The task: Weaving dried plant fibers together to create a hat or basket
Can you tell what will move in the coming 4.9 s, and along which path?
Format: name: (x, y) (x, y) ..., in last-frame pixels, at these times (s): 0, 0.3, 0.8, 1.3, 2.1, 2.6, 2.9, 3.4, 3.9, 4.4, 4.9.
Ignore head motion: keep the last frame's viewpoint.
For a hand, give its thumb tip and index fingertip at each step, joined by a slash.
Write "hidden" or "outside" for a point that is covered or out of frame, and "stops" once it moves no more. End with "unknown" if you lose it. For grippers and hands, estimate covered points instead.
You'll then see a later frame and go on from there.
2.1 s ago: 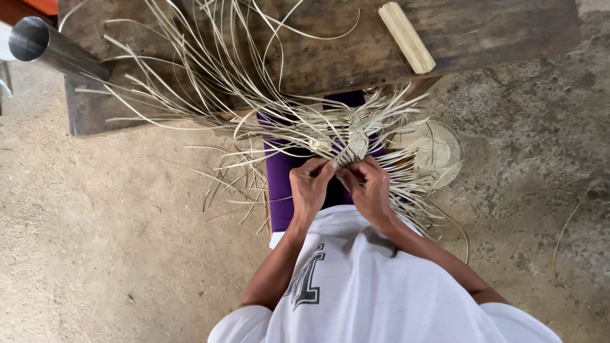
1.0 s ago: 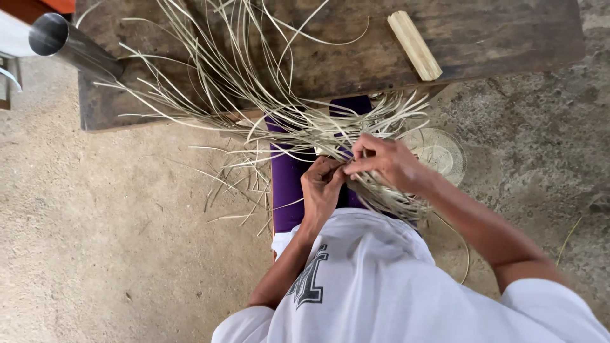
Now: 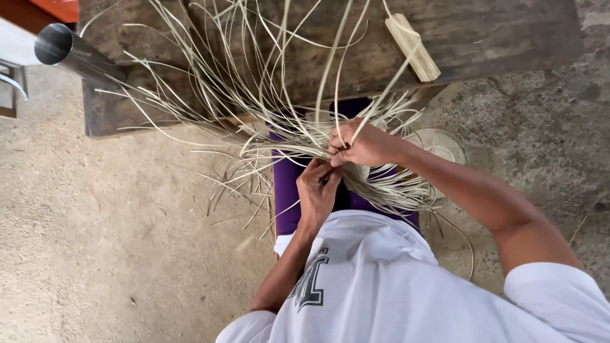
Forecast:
partly woven straw piece with loose fibers: (356, 168) (348, 159) (352, 157) (351, 154) (359, 153) (365, 166) (356, 168) (345, 164) (353, 174) stops
left hand: (337, 166)/(342, 172) (334, 171)/(337, 171) (342, 164)/(349, 174) (345, 172)/(345, 169) (341, 171)/(348, 172) (357, 187)/(355, 182) (329, 170)/(333, 180) (331, 166)/(342, 172) (341, 172)/(345, 175) (334, 172)/(339, 181) (343, 172)/(342, 174)
right hand: (329, 166)/(340, 158) (339, 181)/(344, 176) (346, 179)/(352, 177) (346, 183)/(352, 185) (353, 181)/(353, 175) (307, 131)/(314, 129) (342, 183)/(341, 161) (339, 173)/(345, 167) (320, 155)/(328, 150) (332, 175)/(339, 165) (326, 159)/(338, 157)

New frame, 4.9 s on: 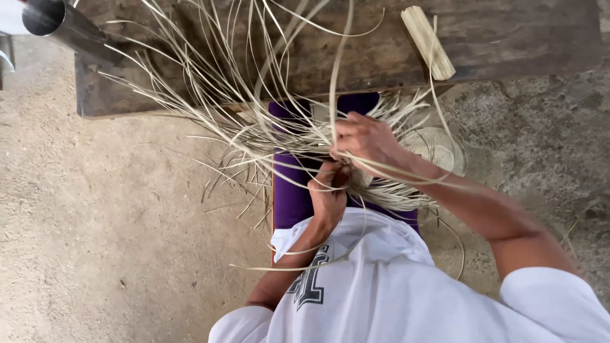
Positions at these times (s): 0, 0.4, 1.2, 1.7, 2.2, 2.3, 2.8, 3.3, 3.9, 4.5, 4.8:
right hand: (332, 153)/(344, 152) (336, 161)/(345, 160) (322, 148)/(329, 149) (325, 159)/(337, 155) (332, 160)/(337, 161) (330, 162)/(335, 160) (332, 158)/(338, 160) (328, 165)/(335, 163) (322, 160)/(327, 158) (325, 156)/(332, 155) (314, 157)/(324, 153)

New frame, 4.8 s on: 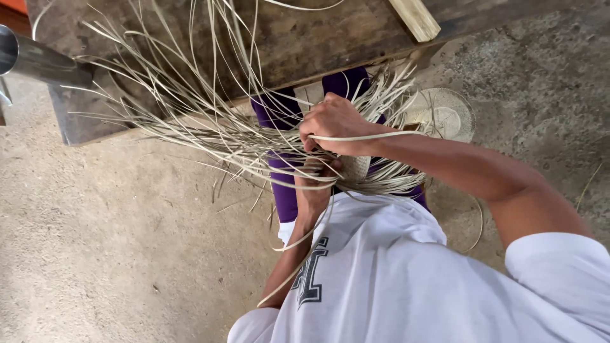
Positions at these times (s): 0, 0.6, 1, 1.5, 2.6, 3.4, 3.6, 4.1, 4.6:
partly woven straw piece with loose fibers: (355, 165) (355, 161) (356, 168) (353, 174) (358, 159) (341, 145) (349, 143) (352, 138) (355, 145)
left hand: (340, 162)/(336, 161) (341, 164)/(338, 167) (340, 162)/(343, 170) (330, 160)/(325, 172) (342, 153)/(332, 154) (220, 90)/(226, 97) (225, 89)/(229, 93) (327, 159)/(331, 173) (352, 145)/(349, 145)
right hand: (301, 149)/(310, 144) (280, 118)/(283, 119) (346, 153)/(344, 151) (325, 142)/(333, 147) (335, 199)/(365, 211) (428, 196)/(431, 224) (460, 238)/(480, 242) (389, 190)/(406, 176) (357, 182)/(368, 178)

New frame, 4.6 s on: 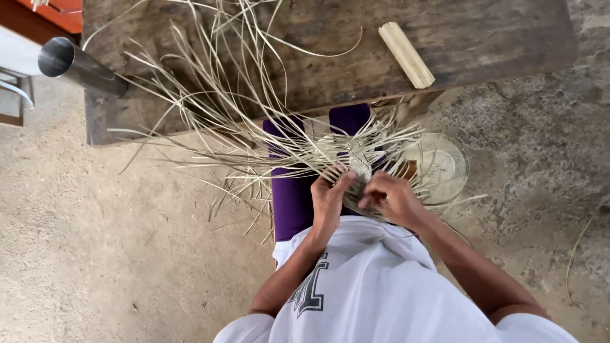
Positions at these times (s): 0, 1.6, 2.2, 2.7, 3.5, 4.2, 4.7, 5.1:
left hand: (355, 169)/(352, 169) (348, 156)/(338, 168) (325, 135)/(322, 138) (176, 37)/(156, 52) (327, 182)/(320, 184) (328, 183)/(331, 185) (337, 179)/(340, 179) (348, 177)/(350, 181)
right hand: (357, 203)/(367, 200) (272, 281)/(260, 282) (352, 217)/(362, 211) (350, 215)/(366, 225) (357, 210)/(368, 222) (352, 209)/(365, 216) (377, 173)/(380, 165) (362, 173)/(344, 183)

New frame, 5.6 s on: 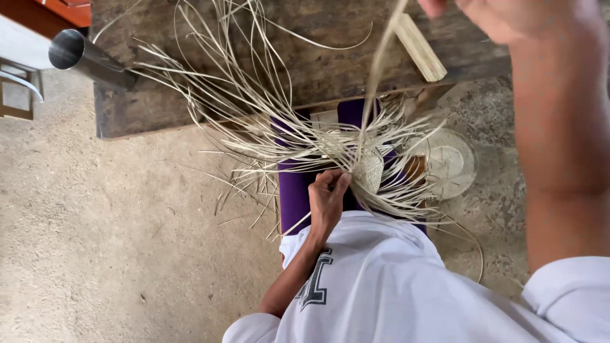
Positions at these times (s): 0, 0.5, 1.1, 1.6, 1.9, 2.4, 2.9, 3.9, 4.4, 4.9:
partly woven straw piece with loose fibers: (367, 167) (364, 172) (363, 172) (362, 176) (351, 163) (351, 163) (351, 165) (353, 172) (361, 181) (360, 179)
left hand: (347, 177)/(349, 176) (341, 168)/(344, 175) (341, 170)/(342, 174) (339, 174)/(341, 176) (337, 179)/(339, 178) (341, 179)/(351, 187) (343, 188)/(350, 190) (339, 180)/(345, 176) (343, 187)/(347, 187) (334, 181)/(339, 183)
right hand: outside/(422, 28) (345, 168)/(349, 164) (336, 172)/(349, 167) (330, 173)/(343, 165) (346, 191)/(351, 190) (349, 187)/(353, 191) (336, 181)/(340, 180) (353, 197)/(351, 187) (321, 156)/(322, 161) (333, 177)/(341, 169)

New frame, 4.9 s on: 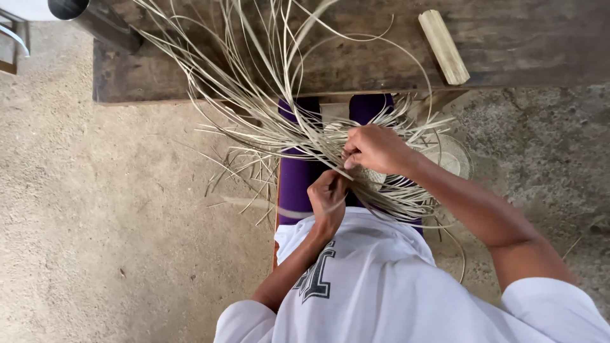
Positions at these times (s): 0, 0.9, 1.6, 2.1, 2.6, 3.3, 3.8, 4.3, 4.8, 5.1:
partly woven straw piece with loose fibers: (369, 174) (359, 167) (367, 170) (368, 170) (366, 169) (370, 169) stops
left hand: (341, 173)/(346, 176) (341, 163)/(347, 172) (347, 168)/(350, 174) (347, 163)/(350, 170) (342, 160)/(344, 176) (347, 166)/(351, 169) (342, 160)/(351, 163) (354, 164)/(358, 171) stops
right hand: (343, 168)/(352, 162) (350, 171)/(359, 171) (336, 154)/(348, 147) (346, 160)/(354, 153) (356, 169)/(362, 171) (338, 163)/(355, 150) (355, 171)/(359, 164) (336, 153)/(347, 147) (338, 148)/(347, 150) (346, 151)/(352, 151)

